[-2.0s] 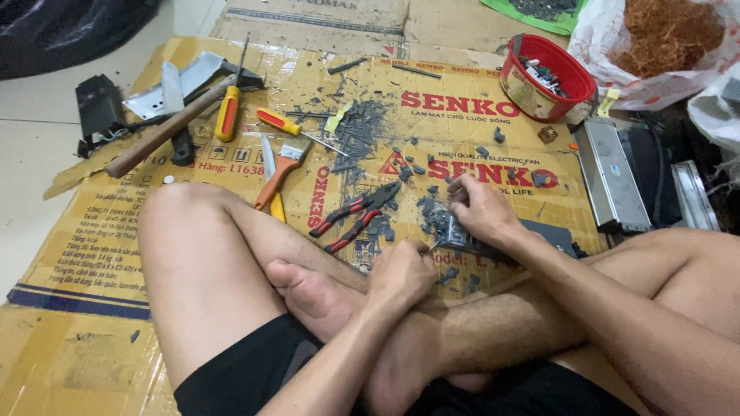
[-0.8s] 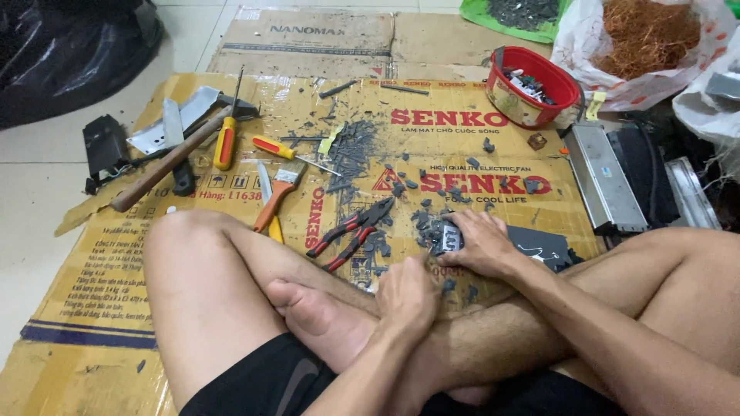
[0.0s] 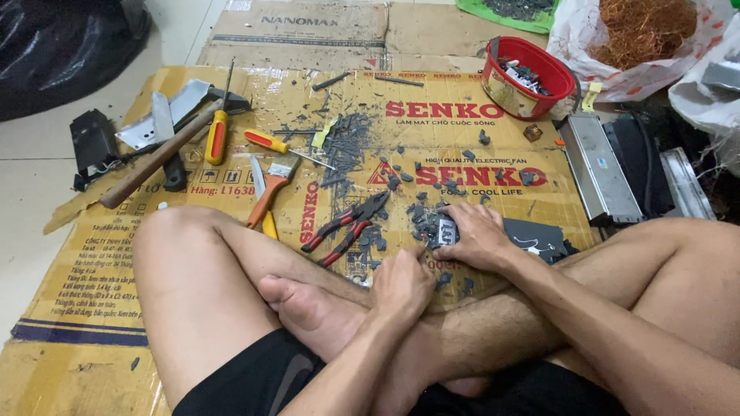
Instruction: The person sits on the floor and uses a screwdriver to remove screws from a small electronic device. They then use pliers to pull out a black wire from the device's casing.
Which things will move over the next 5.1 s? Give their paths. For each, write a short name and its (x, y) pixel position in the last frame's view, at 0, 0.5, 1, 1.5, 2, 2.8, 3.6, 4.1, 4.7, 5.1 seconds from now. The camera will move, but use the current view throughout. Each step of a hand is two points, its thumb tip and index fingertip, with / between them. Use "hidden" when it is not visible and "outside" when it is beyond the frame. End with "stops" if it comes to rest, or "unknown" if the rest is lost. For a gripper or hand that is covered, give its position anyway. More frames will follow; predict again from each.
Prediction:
small thin screwdriver: (422, 252) (423, 255) (420, 249) (415, 246) (420, 247) hidden (422, 243) (421, 242) (420, 240) (417, 237)
left hand: (424, 268)/(430, 265) (426, 267)/(431, 261) (421, 261)/(427, 255) (418, 254)/(424, 248) (420, 254)/(427, 251) (447, 260)/(433, 262) (419, 257)/(429, 248) (414, 240)/(410, 241) (416, 252)/(425, 249) (413, 246)/(422, 241)
right hand: (435, 256)/(438, 211) (434, 256)/(440, 211) (425, 244)/(428, 220) (425, 246)/(433, 208) (436, 264)/(442, 217) (446, 256)/(445, 220) (443, 266)/(443, 222) (431, 274)/(433, 223) (439, 271)/(445, 224) (438, 272)/(445, 225)

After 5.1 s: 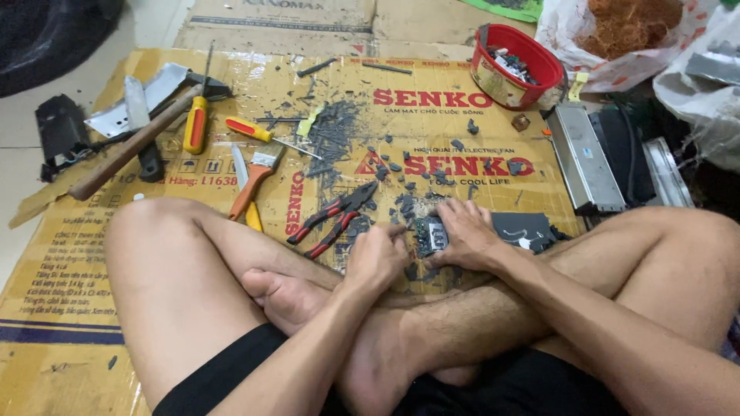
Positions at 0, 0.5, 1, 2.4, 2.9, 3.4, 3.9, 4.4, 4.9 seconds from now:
small thin screwdriver: (406, 230) (407, 232) (410, 235) (418, 240) hidden hidden hidden hidden (429, 225)
left hand: (402, 239)/(411, 234) (401, 237)/(408, 233) (404, 243)/(411, 236) (414, 251)/(421, 251) (418, 235)/(421, 250) (419, 231)/(428, 243) (431, 237)/(430, 243) (417, 228)/(429, 229) (427, 236)/(429, 240)
right hand: (426, 265)/(434, 217) (426, 265)/(433, 217) (427, 265)/(433, 217) (432, 260)/(438, 213) (433, 260)/(440, 214) (435, 254)/(440, 212) (436, 248)/(445, 212) (431, 245)/(445, 210) (436, 219)/(433, 210)

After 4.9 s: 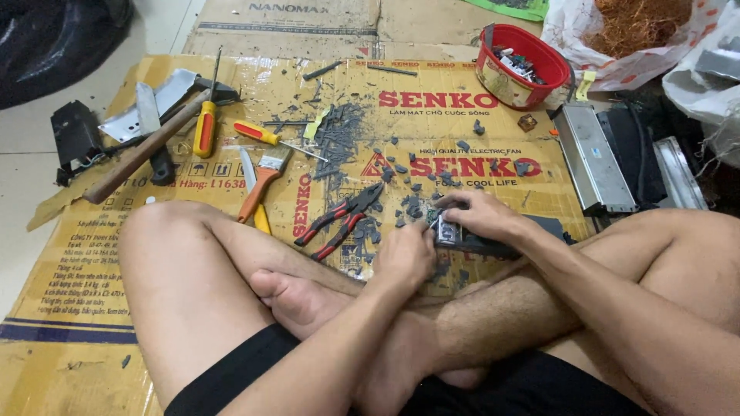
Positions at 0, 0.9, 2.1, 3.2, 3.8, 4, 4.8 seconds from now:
left hand: (430, 235)/(432, 239) (429, 239)/(432, 243) (419, 239)/(424, 240) (418, 241)/(423, 244) (443, 247)/(439, 250) (460, 233)/(451, 237) (415, 238)/(420, 235)
right hand: (439, 218)/(435, 209) (426, 216)/(426, 209) (433, 250)/(442, 208) (440, 248)/(450, 211) (444, 242)/(450, 209) (451, 230)/(451, 215) (449, 250)/(459, 208)

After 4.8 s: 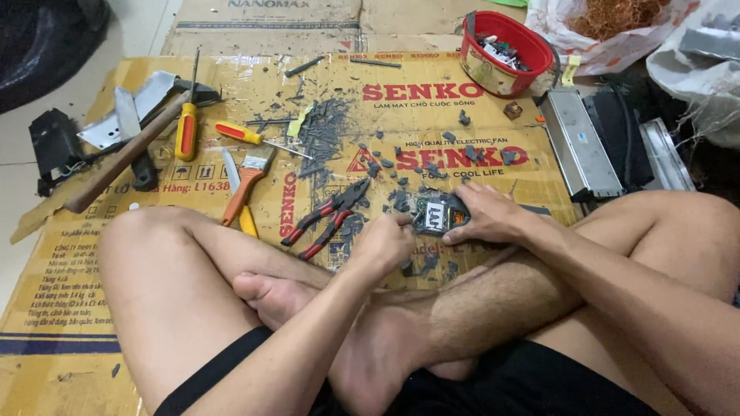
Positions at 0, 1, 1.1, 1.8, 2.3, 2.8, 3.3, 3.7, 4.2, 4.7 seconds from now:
dark grey electronic device with black cable: (483, 220) (499, 225) (502, 227) (493, 224) (498, 228) (490, 227) (475, 202) (475, 204) (477, 199) (476, 219)
small thin screwdriver: (412, 222) hidden hidden hidden hidden hidden (406, 239) (408, 213) (402, 217) (395, 221)
left hand: (410, 232)/(415, 229) (459, 227)/(450, 231) (459, 227)/(451, 232) (442, 226)/(434, 228) (458, 227)/(454, 232) (433, 241)/(425, 240) (403, 249)/(402, 243) (404, 218)/(406, 219) (438, 234)/(428, 236) (395, 229)/(398, 223)
right hand: (445, 243)/(454, 202) (456, 227)/(458, 203) (456, 224)/(457, 203) (454, 248)/(469, 204) (463, 224)/(462, 205) (453, 242)/(463, 211) (445, 240)/(436, 188) (432, 247)/(431, 195) (439, 234)/(435, 196) (439, 243)/(456, 190)

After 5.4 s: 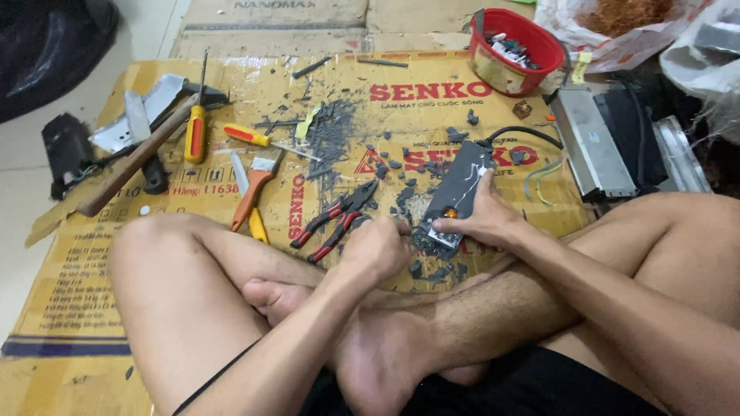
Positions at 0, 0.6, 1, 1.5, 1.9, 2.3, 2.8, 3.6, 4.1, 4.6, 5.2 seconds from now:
small thin screwdriver: (410, 230) (386, 222) (370, 216) (420, 233) (419, 235) stops
left hand: (406, 247)/(411, 244) (429, 246)/(427, 251) (374, 233)/(376, 228) (412, 245)/(418, 243) (434, 231)/(414, 238) (437, 247)/(430, 254) (401, 257)/(405, 244) (405, 250)/(410, 254) (404, 250)/(410, 237) (400, 255)/(408, 253) (407, 246)/(409, 251)
right hand: (428, 224)/(485, 175) (435, 226)/(466, 167) (436, 233)/(465, 176) (434, 229)/(467, 173) stops

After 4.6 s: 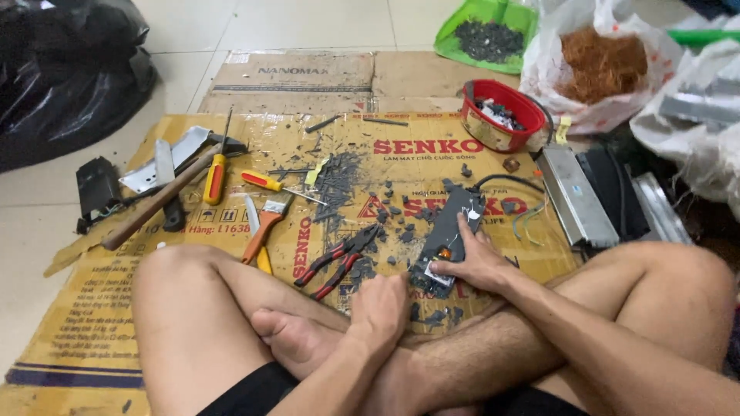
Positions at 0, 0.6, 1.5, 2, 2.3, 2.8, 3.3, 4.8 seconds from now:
left hand: (395, 288)/(402, 287) (401, 279)/(404, 285) (406, 279)/(414, 275) (419, 273)/(420, 274) (443, 274)/(435, 282) (405, 282)/(400, 270) (391, 278)/(393, 277) (415, 285)/(417, 282)
right hand: (429, 265)/(459, 209) (428, 265)/(459, 209) (427, 265)/(459, 212) (429, 264)/(459, 212) (434, 264)/(457, 211) (425, 250)/(433, 216) (401, 208)/(411, 217) (417, 274)/(440, 214)

